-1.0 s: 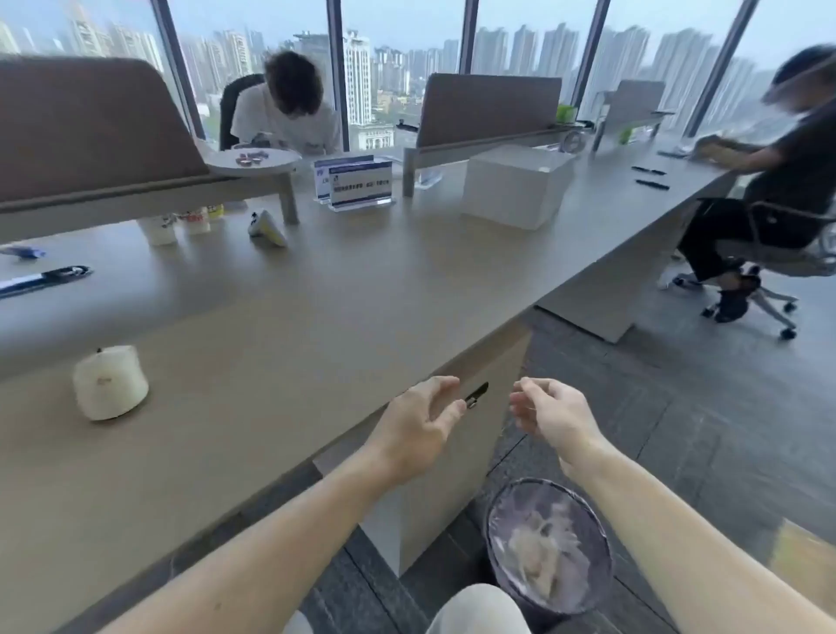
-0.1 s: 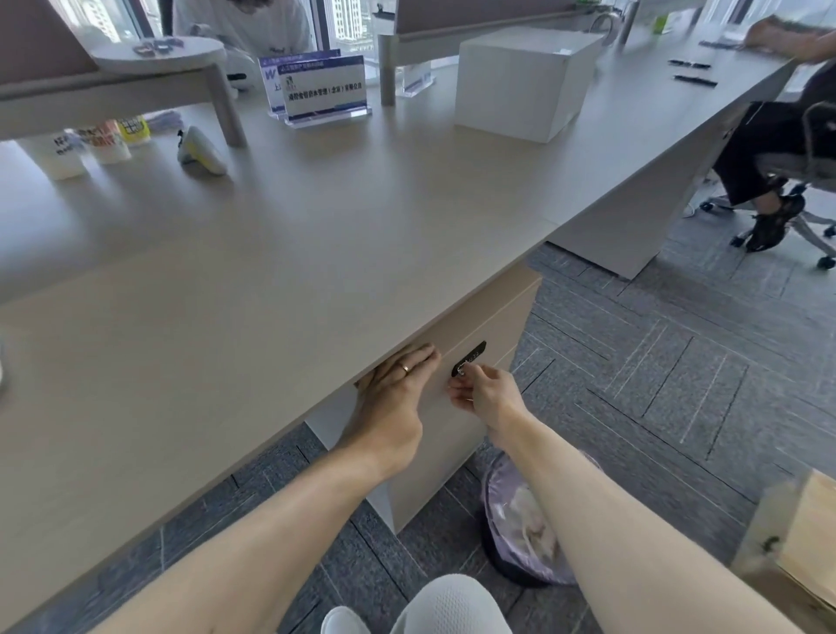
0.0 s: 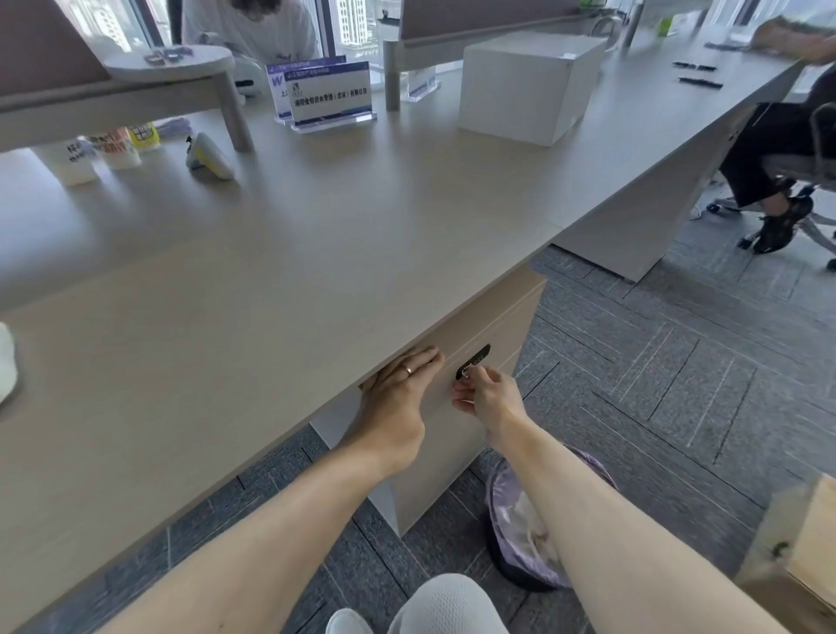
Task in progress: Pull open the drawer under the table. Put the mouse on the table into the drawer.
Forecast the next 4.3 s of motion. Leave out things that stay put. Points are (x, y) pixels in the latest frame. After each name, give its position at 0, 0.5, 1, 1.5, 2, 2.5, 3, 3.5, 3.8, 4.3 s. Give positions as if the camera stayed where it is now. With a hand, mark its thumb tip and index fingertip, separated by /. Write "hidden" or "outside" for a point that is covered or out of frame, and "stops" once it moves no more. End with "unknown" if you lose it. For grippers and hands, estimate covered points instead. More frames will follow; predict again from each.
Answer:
light wooden drawer with black lock: (470, 366) (506, 405) (534, 444) (536, 449) (534, 449) (500, 402) stops
left hand: (395, 399)/(438, 342) (396, 406)/(439, 344) (402, 408)/(438, 342) (397, 413)/(440, 342) (399, 412)/(440, 343) (451, 401)/(462, 360) outside/(9, 317) outside outside outside
right hand: (470, 370)/(461, 379) (545, 428)/(525, 430) (620, 488)/(598, 493) (639, 502)/(613, 505) (638, 505)/(618, 509) (685, 471)/(666, 488) (523, 309)/(527, 303) outside outside outside

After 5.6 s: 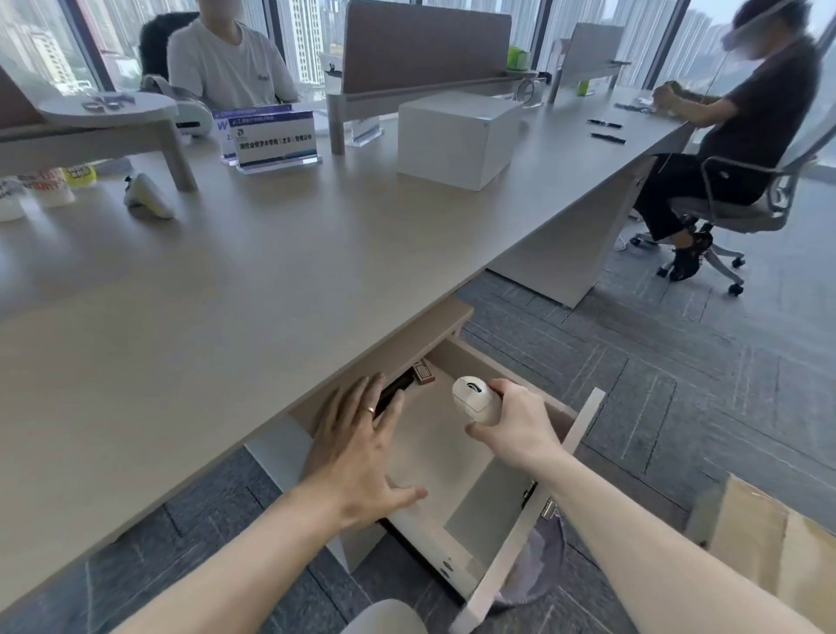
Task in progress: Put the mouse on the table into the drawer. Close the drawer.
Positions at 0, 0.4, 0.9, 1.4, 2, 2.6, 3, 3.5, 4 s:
light wooden drawer with black lock: (477, 477) (477, 477) (477, 477) (477, 477) (472, 469) (443, 427) (426, 398) (413, 390) (413, 388)
white computer mouse: (478, 401) (457, 413) (459, 411) (468, 413) (468, 413) (468, 413) hidden hidden hidden
left hand: (430, 488)/(403, 381) (428, 468)/(391, 360) (428, 478)/(390, 358) (430, 474)/(390, 355) (403, 445)/(362, 377) (354, 417)/(363, 377) (331, 429)/(359, 370) (333, 430)/(357, 368) (337, 425)/(357, 367)
right hand: (466, 432)/(484, 393) (463, 431)/(466, 411) (462, 431)/(469, 401) (459, 412)/(480, 365) (548, 476)/(537, 459) (482, 423)/(488, 407) (431, 387)/(439, 373) (402, 400)/(400, 367) (399, 395)/(395, 368)

